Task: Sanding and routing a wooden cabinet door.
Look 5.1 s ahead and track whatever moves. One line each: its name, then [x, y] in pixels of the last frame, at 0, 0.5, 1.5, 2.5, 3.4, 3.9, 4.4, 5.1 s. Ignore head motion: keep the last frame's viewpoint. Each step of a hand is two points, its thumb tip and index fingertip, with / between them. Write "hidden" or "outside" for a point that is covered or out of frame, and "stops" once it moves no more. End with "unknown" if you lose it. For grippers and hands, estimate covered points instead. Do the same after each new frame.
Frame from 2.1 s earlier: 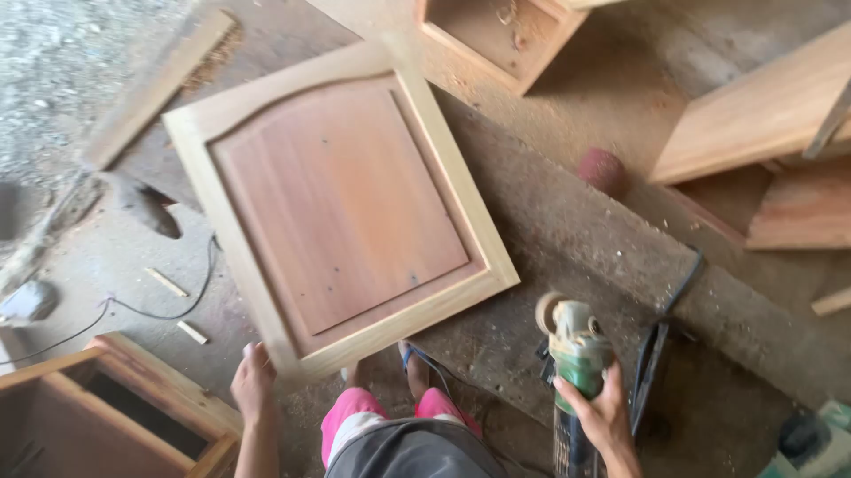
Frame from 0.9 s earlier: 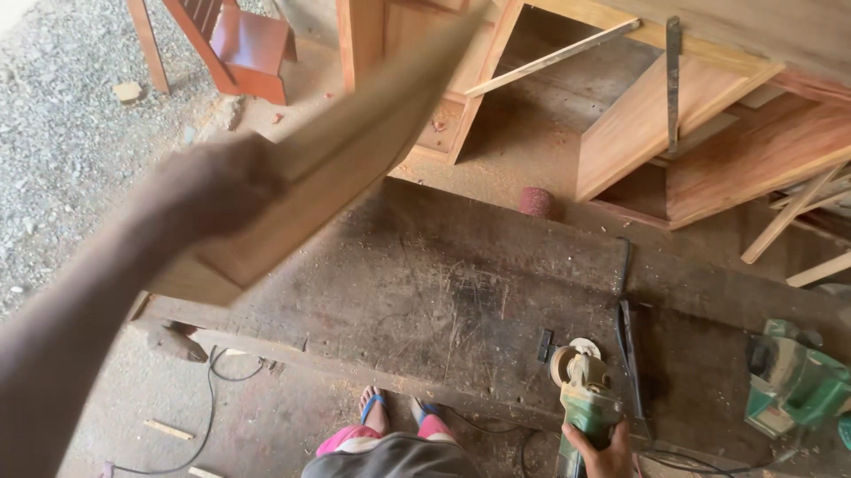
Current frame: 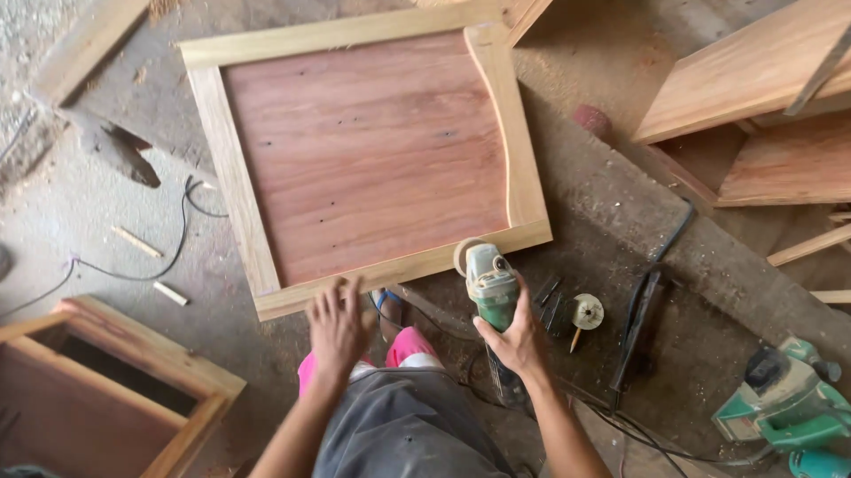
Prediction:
wooden cabinet door: [366, 157] [366, 157] [366, 157] [366, 157] [372, 81] [366, 69] [382, 150] [351, 162]
green angle grinder with sanding disc: [495, 299] [461, 303] [338, 320] [459, 308] [553, 352] hidden hidden [399, 335]
left hand: [370, 313]/[357, 277] [443, 316]/[461, 307] [323, 343]/[352, 327] [384, 320]/[383, 287] [385, 180]/[390, 161] [368, 138]/[373, 137] [388, 269]/[395, 237] [364, 371]/[353, 340]
right hand: [478, 321]/[515, 271] [444, 331]/[476, 277] [319, 356]/[350, 288] [433, 338]/[472, 284] [539, 406]/[571, 361] unknown

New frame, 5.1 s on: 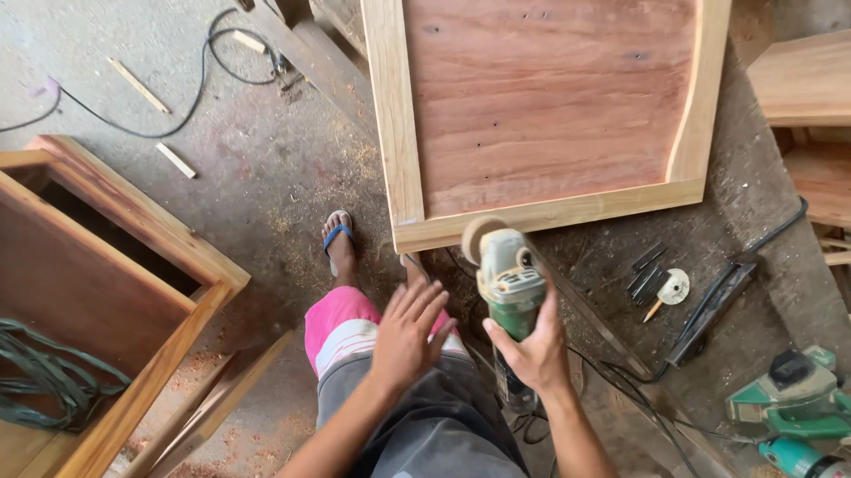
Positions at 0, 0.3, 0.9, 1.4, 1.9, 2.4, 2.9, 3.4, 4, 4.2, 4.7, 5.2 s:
wooden cabinet door: [548, 82] [548, 82] [548, 82] [548, 82] [548, 82] [548, 82] [487, 77] [481, 88] stops
green angle grinder with sanding disc: [513, 295] [464, 269] [453, 264] [453, 267] [489, 266] [556, 252] [621, 245] [547, 250] [636, 242] [652, 237] [640, 246] [597, 253]
left hand: [445, 318]/[441, 283] [452, 295]/[465, 277] [437, 287]/[456, 273] [437, 293]/[453, 275] [468, 290]/[485, 277] [534, 270]/[546, 260] [398, 247]/[409, 243] [477, 278]/[485, 269] [628, 251]/[618, 246] [650, 245]/[635, 242] [637, 255]/[624, 254] [586, 267]/[585, 269]
right hand: [491, 325]/[541, 267] [446, 305]/[491, 243] [438, 299]/[481, 236] [440, 297]/[485, 236] [474, 293]/[525, 235] [541, 277]/[593, 225] [598, 265]/[650, 226] [538, 277]/[577, 231] [613, 262]/[671, 227] [626, 259]/[684, 227] [616, 269]/[671, 238] [579, 278]/[636, 236]

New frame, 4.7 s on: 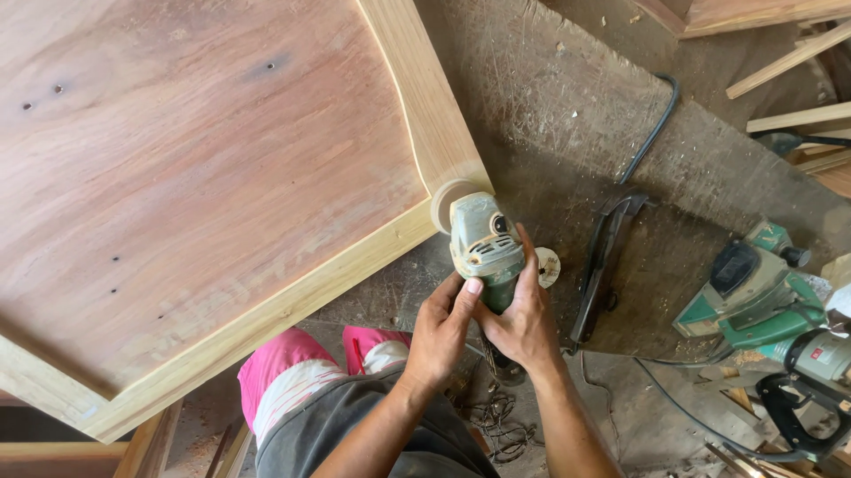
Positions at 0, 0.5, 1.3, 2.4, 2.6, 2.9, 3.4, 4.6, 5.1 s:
wooden cabinet door: [160, 162] [160, 162] [160, 162] [160, 162] [160, 162] [160, 162] [160, 162] [70, 233] outside
green angle grinder with sanding disc: [489, 255] [432, 293] [320, 372] [341, 342] [387, 310] [448, 277] [552, 232] [493, 354] [393, 360]
left hand: [477, 284]/[479, 264] [418, 326]/[435, 306] [303, 412]/[331, 380] [287, 397]/[301, 366] [286, 384]/[291, 355] [258, 372]/[242, 350] [296, 363]/[254, 344] [107, 360]/[147, 329] [129, 434]/[82, 394]
right hand: [470, 295]/[525, 226] [419, 337]/[468, 258] [301, 424]/[351, 335] [336, 381]/[373, 294] [378, 349]/[422, 266] [430, 315]/[481, 238] [520, 261]/[577, 202] [468, 389]/[497, 328] [394, 396]/[403, 308]

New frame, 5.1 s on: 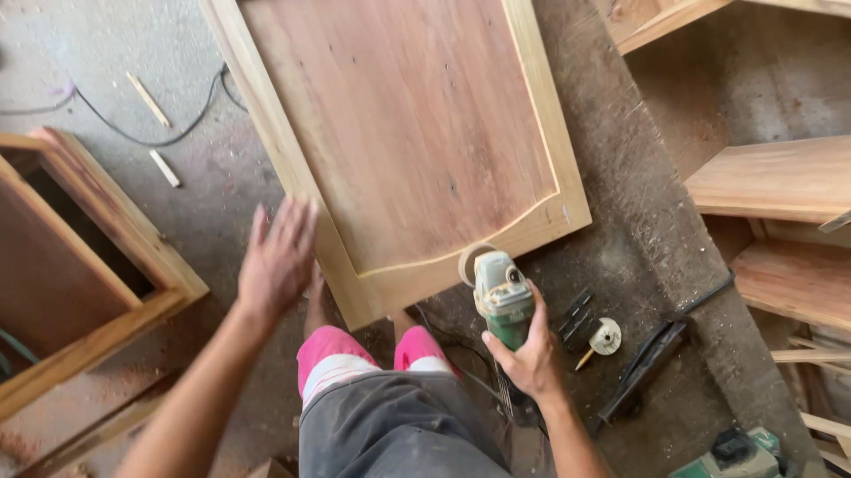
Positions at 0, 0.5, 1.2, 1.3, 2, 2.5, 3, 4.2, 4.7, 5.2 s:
wooden cabinet door: [399, 119] [392, 152] [392, 152] [392, 152] [392, 152] [392, 152] [409, 151] [407, 127] [387, 133] [380, 131]
green angle grinder with sanding disc: [505, 308] [483, 289] [423, 302] [431, 299] [417, 294] [462, 285] [522, 285] [445, 295] [530, 263] [563, 239]
left hand: [306, 247]/[316, 203] [463, 334]/[458, 314] [420, 324]/[433, 305] [425, 322]/[437, 303] [405, 321]/[420, 299] [446, 308]/[460, 290] [311, 323]/[344, 301] [278, 304]/[331, 283] [279, 308]/[318, 292] [278, 306]/[315, 291]
right hand: [491, 332]/[534, 279] [469, 317]/[505, 261] [415, 331]/[449, 269] [420, 330]/[454, 268] [400, 326]/[439, 264] [446, 314]/[490, 256] [503, 309]/[546, 260] [440, 324]/[473, 267] [516, 286]/[556, 241] [544, 260]/[591, 220]

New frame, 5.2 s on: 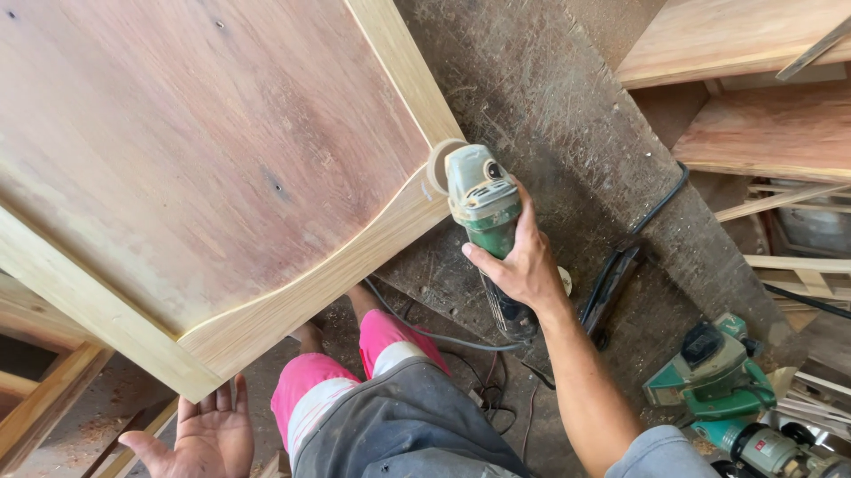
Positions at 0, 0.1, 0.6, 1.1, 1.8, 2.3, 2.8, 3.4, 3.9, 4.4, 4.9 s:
wooden cabinet door: [166, 139] [165, 135] [184, 126] [185, 124] [193, 108] [165, 105] [188, 100] [216, 59] outside [413, 65] [374, 15]
green angle grinder with sanding disc: [487, 212] [476, 210] [446, 252] [365, 321] [456, 255] [501, 218] [459, 248] [473, 349] [556, 359] [535, 363] [499, 352]
left hand: [117, 442]/[197, 364] [119, 438]/[200, 362] [120, 429]/[199, 353] [125, 428]/[198, 352] [123, 428]/[184, 359] [100, 424]/[171, 363] [88, 401]/[151, 350] [115, 186]/[103, 208] unknown
right hand: [469, 248]/[516, 175] [461, 250]/[507, 176] [433, 289]/[475, 213] [373, 352]/[398, 276] [447, 295]/[488, 225] [480, 254]/[530, 190] [447, 283]/[493, 214] [454, 383]/[504, 321] [528, 379]/[577, 347] [512, 389]/[554, 350] unknown

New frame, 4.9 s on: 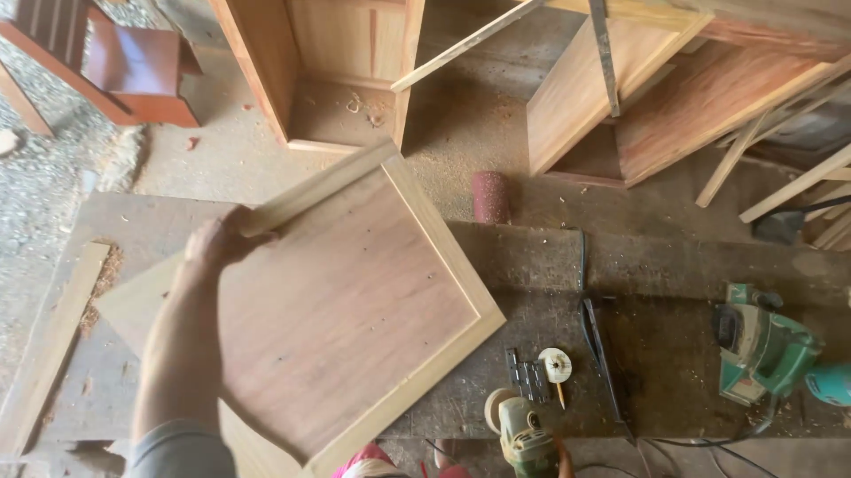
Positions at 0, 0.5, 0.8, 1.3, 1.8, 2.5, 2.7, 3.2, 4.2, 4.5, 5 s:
wooden cabinet door: [319, 305] [327, 331] [298, 302] [309, 353] stops
green angle grinder with sanding disc: [553, 429] [506, 441] [464, 387] [443, 411] [413, 439] outside outside outside [377, 466] [401, 443] [404, 443]
left hand: [275, 242]/[249, 216] [286, 264]/[266, 252] [303, 416]/[251, 400] [449, 447]/[444, 425] [411, 464]/[418, 435] outside/[377, 477] outside outside outside/[387, 465] outside/[388, 456] outside

